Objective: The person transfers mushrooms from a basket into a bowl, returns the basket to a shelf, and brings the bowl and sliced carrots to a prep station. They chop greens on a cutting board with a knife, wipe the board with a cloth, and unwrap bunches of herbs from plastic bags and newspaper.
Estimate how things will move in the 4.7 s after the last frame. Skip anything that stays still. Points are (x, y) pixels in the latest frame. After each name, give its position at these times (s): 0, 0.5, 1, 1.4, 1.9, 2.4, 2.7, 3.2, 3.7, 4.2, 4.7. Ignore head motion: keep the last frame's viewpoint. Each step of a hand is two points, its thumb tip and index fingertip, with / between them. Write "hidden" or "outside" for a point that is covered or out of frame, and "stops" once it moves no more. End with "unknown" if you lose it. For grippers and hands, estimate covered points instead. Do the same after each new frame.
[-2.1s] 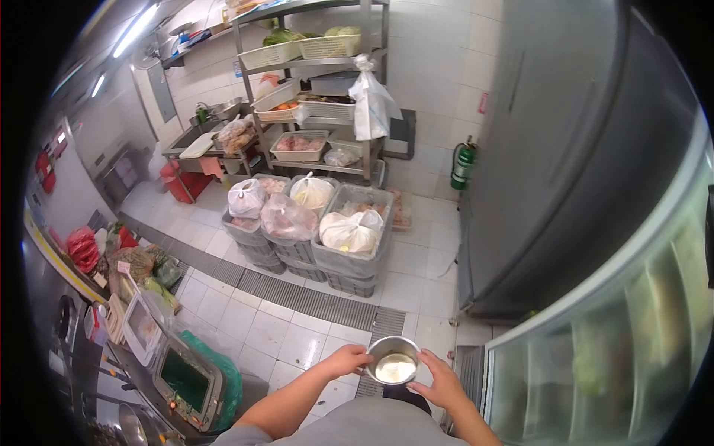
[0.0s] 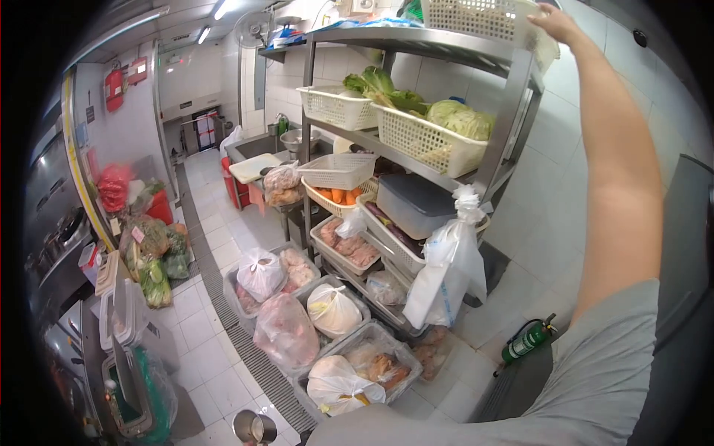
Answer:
small steel bowl with handle: (252, 427) (257, 416) (241, 419) (274, 257) (249, 352) (240, 410) (263, 429) (294, 435) (304, 424) (306, 421) (322, 413)
white plastic mushroom basket: (486, 22) (490, 12) (498, 14) (368, 118) (300, 381) (344, 395) (341, 389) stops
left hand: (248, 440)/(254, 439) (254, 432)/(258, 429) (237, 436)/(244, 433) (261, 277)/(269, 273) (264, 380)/(268, 378) (232, 418)/(236, 420) (255, 438)/(256, 439) (281, 440)/(286, 443) (291, 427)/(294, 430) (292, 426)/(294, 430) (307, 415)/(308, 419)
right hand: (527, 21)/(535, 9) outside (571, 2)/(556, 19) (492, 90)/(495, 91) (369, 389)/(368, 381) (396, 416)/(397, 411) (379, 401)/(386, 382) (346, 397)/(344, 378) (345, 411)/(334, 402) (351, 398)/(349, 390) (347, 408)/(347, 397)

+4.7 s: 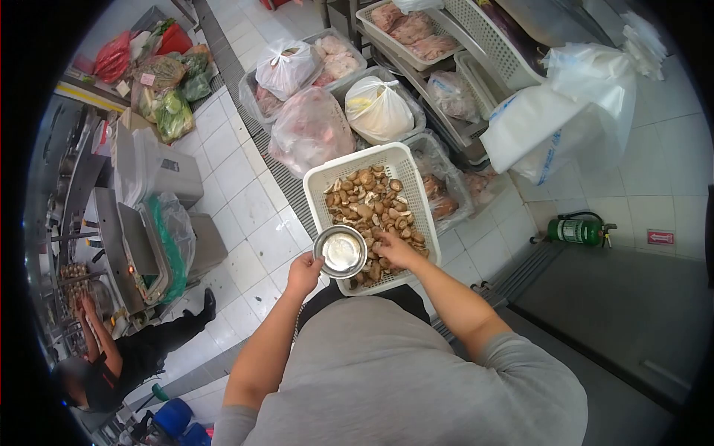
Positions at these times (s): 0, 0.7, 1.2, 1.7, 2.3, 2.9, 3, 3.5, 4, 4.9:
small steel bowl with handle: (340, 252) (329, 263) (332, 259) (359, 228) (337, 245) (323, 259) (324, 259) (329, 252) (351, 235) (323, 259)
handful of brown mushrooms: hidden hidden (389, 255) (365, 226) (341, 245) (326, 259) (328, 259) (332, 252) hidden hidden
handful of brown mushrooms: hidden hidden hidden hidden hidden hidden hidden (360, 244) (361, 229) (326, 258)
left hand: (322, 255)/(322, 259) (313, 268)/(315, 275) (317, 264)/(317, 271) (344, 239)/(337, 246) (322, 248)/(325, 255) (309, 267)/(313, 268) (309, 267)/(313, 269) (315, 259)/(318, 264) (335, 241)/(332, 247) (308, 267)/(311, 270)
right hand: (372, 248)/(376, 231) (387, 277)/(382, 253) (388, 266)/(388, 248) (357, 244)/(357, 223) (387, 240)/(395, 212) (378, 252)/(366, 223) (374, 263)/(354, 238) (367, 257)/(358, 245) (364, 246)/(361, 223) (378, 265)/(371, 230)

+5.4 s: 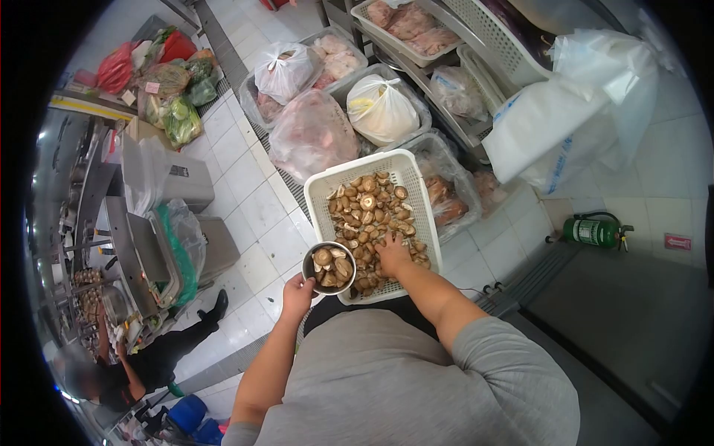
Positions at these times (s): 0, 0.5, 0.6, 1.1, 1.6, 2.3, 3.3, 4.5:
small steel bowl with handle: (329, 268) (330, 263) (332, 260) (356, 234) (357, 242) (340, 245) (315, 261) (356, 226)
handful of brown mushrooms: hidden (380, 251) (384, 247) (357, 232) (356, 236) (340, 244) (313, 259) hidden
left hand: (312, 275)/(315, 278) (313, 271)/(315, 276) (316, 267)/(318, 272) (342, 242)/(340, 246) (340, 248)/(342, 248) (321, 252)/(324, 244) (299, 268)/(301, 269) (338, 235)/(340, 229)
right hand: (384, 268)/(379, 245) (383, 265)/(378, 244) (382, 258)/(382, 236) (357, 258)/(345, 228) (358, 265)/(351, 230) (373, 236)/(382, 207) (359, 283)/(340, 251) (346, 256)/(342, 220)

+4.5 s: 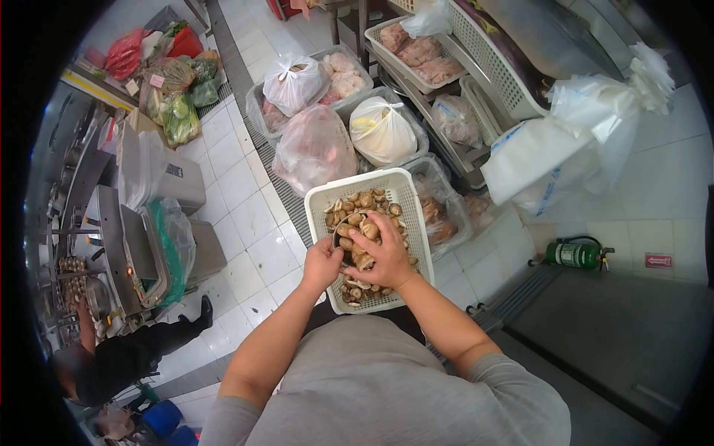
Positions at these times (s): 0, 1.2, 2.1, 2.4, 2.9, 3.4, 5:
small steel bowl with handle: (357, 239) (370, 242) (296, 257) (259, 265) (232, 272) (230, 272) hidden
white plastic mushroom basket: (368, 237) (368, 237) (368, 242) (371, 242) (359, 247) (355, 265) hidden
handful of brown mushrooms: (364, 235) (372, 237) (296, 256) (260, 264) (231, 271) (229, 270) hidden
left hand: (340, 247)/(341, 241) (350, 248)/(353, 250) (279, 265)/(285, 264) (242, 270)/(247, 271) (217, 279)/(222, 278) (216, 277)/(221, 277) unknown
right hand: (351, 265)/(351, 230) (377, 252)/(395, 214) (404, 313)/(403, 287) (402, 298)/(401, 292) (381, 308)/(382, 305) (382, 326)/(385, 325) unknown

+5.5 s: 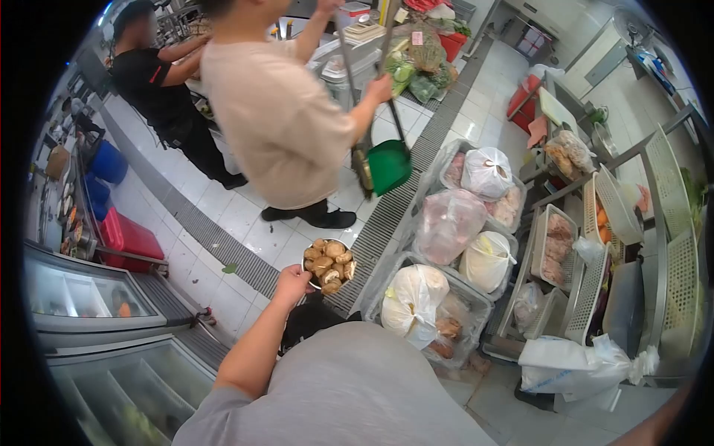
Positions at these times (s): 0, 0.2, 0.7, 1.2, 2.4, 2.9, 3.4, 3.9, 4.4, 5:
small steel bowl with handle: (328, 265) (328, 265) (260, 253) (164, 263) (99, 237) (92, 212) (99, 199) (91, 169) (86, 153) (86, 139)
steel bowl of sliced carrots: hidden hidden hidden (75, 216) (75, 216) (76, 217) (91, 172) (108, 126) (118, 106) (118, 96)
handful of brown mushrooms: (329, 264) (328, 264) (260, 252) (163, 263) (99, 237) (92, 212) (99, 199) (90, 169) (85, 153) (86, 139)
left hand: (309, 271)/(309, 275) (307, 269)/(306, 276) (242, 263)/(243, 270) (160, 278)/(162, 282) (97, 247)/(99, 244) (90, 218)/(92, 217) (96, 206)/(98, 205) (88, 175)/(89, 173) (83, 157)/(84, 157) (84, 142)/(85, 141)

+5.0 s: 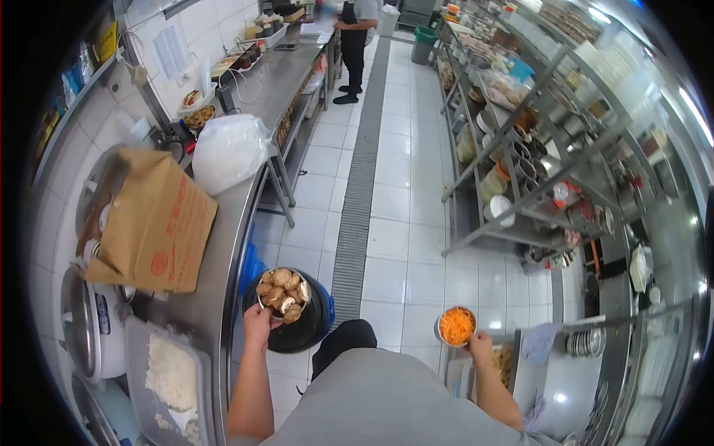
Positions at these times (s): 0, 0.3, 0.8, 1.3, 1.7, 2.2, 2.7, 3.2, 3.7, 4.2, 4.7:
small steel bowl with handle: (283, 294) (287, 236) (340, 109) (345, 74) (361, 49) (391, 32) (403, 24) (417, 18) (420, 17) (431, 15) (427, 11)
steel bowl of sliced carrots: (455, 327) (451, 220) (453, 193) (425, 91) (423, 65) (434, 51) (439, 32) (453, 29) (477, 22) hidden hidden
handful of brown mushrooms: (282, 293) (286, 235) (339, 108) (344, 74) (360, 49) (391, 32) (403, 24) (416, 18) (419, 17) (430, 15) (426, 10)
left hand: (269, 304)/(274, 304) (275, 244)/(279, 243) (327, 110)/(330, 112) (336, 75)/(338, 77) (352, 48)/(354, 49) (385, 31)/(387, 32) (398, 22)/(400, 24) (413, 16)/(413, 18) (417, 15)/(416, 17) (428, 12)/(427, 14) (425, 7)/(424, 9)
right hand: (469, 333)/(470, 337) (465, 231)/(466, 234) (463, 204)/(463, 206) (435, 98)/(437, 100) (431, 73)/(432, 73) (441, 57)/(442, 57) (444, 37)/(445, 37) (458, 34)/(458, 34) (480, 26)/(480, 27) (509, 45)/(511, 48) (512, 55)/(514, 57)

